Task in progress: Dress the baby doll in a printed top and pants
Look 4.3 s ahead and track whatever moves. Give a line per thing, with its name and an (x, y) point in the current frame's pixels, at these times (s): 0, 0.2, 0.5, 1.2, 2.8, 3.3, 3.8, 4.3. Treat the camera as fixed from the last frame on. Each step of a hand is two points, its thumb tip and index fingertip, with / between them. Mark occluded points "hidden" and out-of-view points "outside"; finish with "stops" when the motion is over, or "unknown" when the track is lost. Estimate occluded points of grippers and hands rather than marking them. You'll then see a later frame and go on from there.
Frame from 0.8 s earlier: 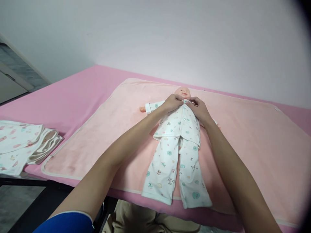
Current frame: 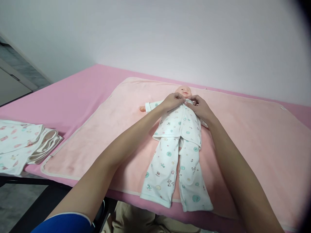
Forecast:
left hand: (186, 101)/(185, 101) (184, 100)/(184, 100) (183, 100)/(183, 100) (184, 101)/(182, 99) (149, 107)/(148, 103) (152, 116)/(150, 112) (148, 109)/(143, 105) (190, 115)/(178, 114)
right hand: (184, 103)/(187, 101) (184, 103)/(189, 99) (184, 103)/(187, 101) (185, 103)/(190, 100) (212, 126)/(216, 119) (209, 129)/(210, 126) (215, 126)/(222, 120) (184, 115)/(187, 119)

